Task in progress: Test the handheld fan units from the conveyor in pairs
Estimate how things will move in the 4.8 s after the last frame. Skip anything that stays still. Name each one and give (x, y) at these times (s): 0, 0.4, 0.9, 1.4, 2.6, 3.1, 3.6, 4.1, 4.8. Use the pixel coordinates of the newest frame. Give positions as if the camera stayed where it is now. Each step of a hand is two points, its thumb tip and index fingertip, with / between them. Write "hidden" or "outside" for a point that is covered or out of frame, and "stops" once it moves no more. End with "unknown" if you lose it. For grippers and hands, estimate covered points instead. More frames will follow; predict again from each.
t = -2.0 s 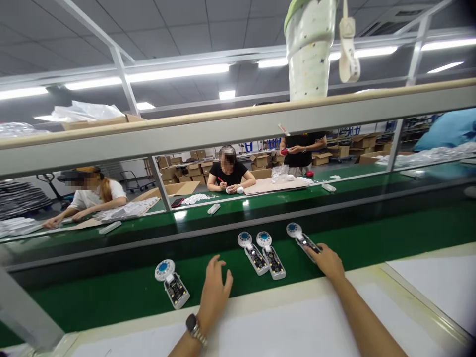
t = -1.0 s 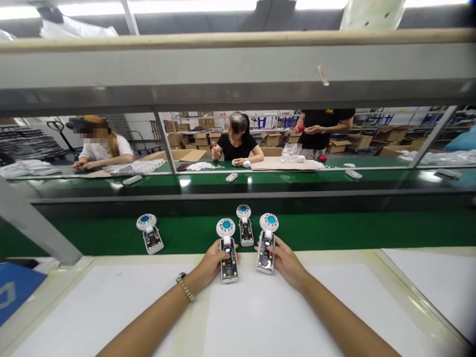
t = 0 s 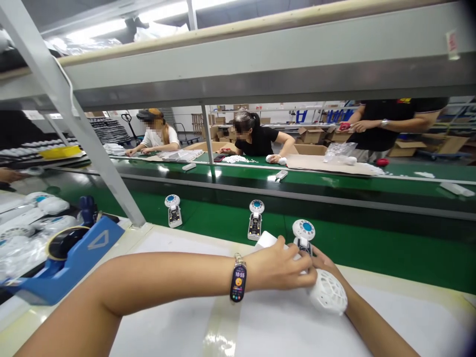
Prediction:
white handheld fan with blue hub: (305, 276) (300, 268) (286, 235) (264, 245) (267, 246) stops
white handheld fan with blue hub: (303, 246) (303, 245) (303, 256) (304, 247) (307, 246) stops
left hand: (301, 270)/(311, 269) (295, 260)/(306, 256) (269, 246)/(281, 237) (267, 253)/(265, 239) (269, 256)/(267, 241) (269, 256)/(267, 241) (269, 257)/(266, 241) (269, 260)/(267, 241) (267, 260)/(267, 240)

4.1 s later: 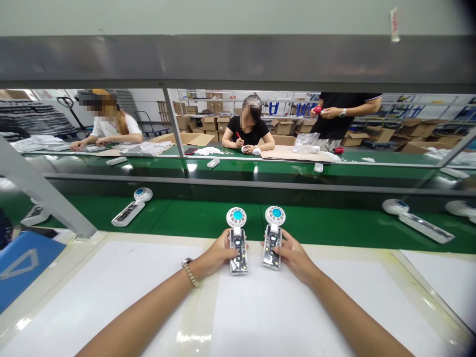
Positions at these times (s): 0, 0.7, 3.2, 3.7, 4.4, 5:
white handheld fan with blue hub: (238, 241) (236, 242) (90, 220) stops
white handheld fan with blue hub: (273, 238) (273, 239) (137, 226) stops
white handheld fan with blue hub: (416, 220) (416, 220) (315, 216) (303, 226) (288, 238) (281, 240)
left hand: (242, 253)/(240, 234) (240, 254)/(240, 234) (229, 295)/(229, 296) (229, 287)/(230, 290) stops
right hand: (274, 246)/(273, 229) (274, 247)/(272, 229) (313, 221)/(312, 218) unknown

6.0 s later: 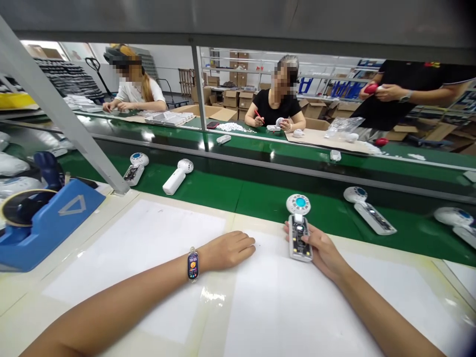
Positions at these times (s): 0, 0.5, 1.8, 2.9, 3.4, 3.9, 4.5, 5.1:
white handheld fan with blue hub: (300, 228) (266, 262) (266, 196) (238, 185) stops
white handheld fan with blue hub: (369, 210) (369, 210) (369, 210) (301, 191) (273, 214) (258, 217) stops
white handheld fan with blue hub: (460, 224) (460, 224) (460, 224) (395, 209) (319, 223) (283, 215) (288, 215) (286, 218)
left hand: (247, 250)/(251, 250) (242, 242)/(264, 228) (240, 235)/(256, 218) (301, 191)/(295, 193) (268, 216)/(266, 206) (256, 228)/(255, 213) (260, 228)/(256, 213) (261, 229)/(257, 213)
right hand: (301, 235)/(294, 220) (276, 280)/(262, 246) (269, 202)/(268, 189) (359, 211)/(359, 217) (288, 226)/(283, 212) (277, 231)/(275, 214) stops

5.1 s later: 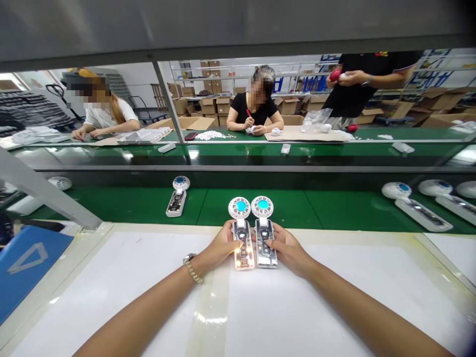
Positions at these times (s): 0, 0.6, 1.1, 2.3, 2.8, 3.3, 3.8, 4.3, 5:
white handheld fan with blue hub: (242, 233) (243, 234) (243, 233) (243, 232) (243, 233) (229, 218) (180, 199) stops
white handheld fan with blue hub: (264, 232) (265, 233) (268, 232) (267, 232) (270, 232) (268, 211) (259, 181) stops
white handheld fan with blue hub: (416, 206) (416, 206) (416, 206) (416, 206) (416, 206) (416, 206) (416, 206) (323, 196) (237, 222)
white handheld fan with blue hub: (450, 200) (450, 200) (450, 200) (450, 200) (450, 200) (450, 200) (345, 198) (328, 192) (264, 222)
left hand: (247, 243)/(242, 224) (247, 241)/(244, 224) (246, 242)/(243, 223) (248, 246)/(244, 222) (247, 245)/(245, 222) (229, 194)/(235, 209) (256, 191)/(252, 192) (304, 202)/(300, 200) (248, 237)/(245, 217)
right hand: (266, 241)/(262, 223) (267, 240)/(261, 222) (266, 241)/(261, 223) (266, 244)/(261, 222) (267, 243)/(262, 224) (255, 190)/(251, 203) (340, 194)/(350, 190) (309, 190)/(308, 193) (267, 228)/(266, 213)

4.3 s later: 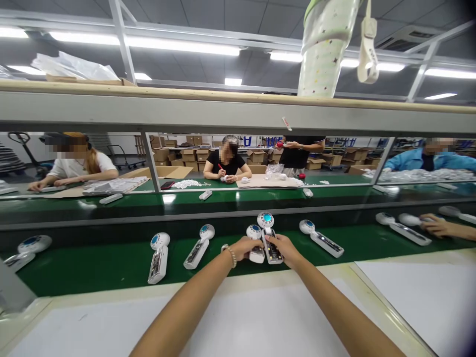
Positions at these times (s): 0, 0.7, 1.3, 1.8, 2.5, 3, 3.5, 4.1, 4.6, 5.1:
white handheld fan with blue hub: (256, 244) (195, 274) (199, 270) (201, 272) (203, 275) (204, 275) (205, 276) (204, 276) (191, 275) (147, 256)
white handheld fan with blue hub: (269, 238) (215, 269) (218, 266) (217, 268) (216, 268) (218, 267) (219, 268) (220, 270) (251, 250) (239, 245)
left hand: (264, 247)/(262, 245) (213, 291)/(213, 269) (214, 287)/(215, 268) (216, 289)/(214, 269) (214, 293)/(213, 269) (215, 296)/(213, 270) (216, 295)/(214, 270) (214, 291)/(215, 270) (195, 253)/(200, 266) (190, 243)/(179, 242)
right hand: (265, 236)/(266, 238) (230, 278)/(232, 262) (231, 280)/(232, 262) (231, 280)/(231, 263) (230, 284)/(231, 263) (230, 285)/(232, 262) (230, 286)/(233, 262) (230, 284)/(234, 262) (255, 240)/(248, 246) (308, 235)/(312, 237)

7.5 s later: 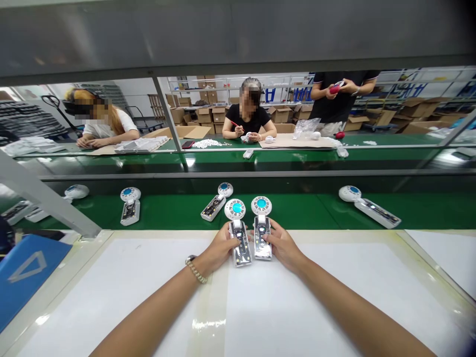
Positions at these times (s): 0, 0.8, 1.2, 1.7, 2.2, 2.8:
white handheld fan with blue hub: (239, 232) (240, 232) (240, 232) (239, 233) (231, 230) (207, 205)
white handheld fan with blue hub: (262, 228) (262, 229) (262, 229) (261, 229) (260, 221) (234, 202)
white handheld fan with blue hub: (368, 206) (368, 206) (368, 206) (368, 206) (368, 206) (291, 210)
left hand: (245, 242)/(243, 227) (246, 244)/(242, 225) (247, 245)/(243, 225) (245, 247)/(244, 225) (234, 206)/(238, 218) (237, 215)/(237, 204)
right hand: (262, 235)/(261, 218) (262, 241)/(260, 219) (262, 241)/(260, 219) (262, 241)/(260, 219) (258, 202)/(253, 215) (284, 209)/(290, 213)

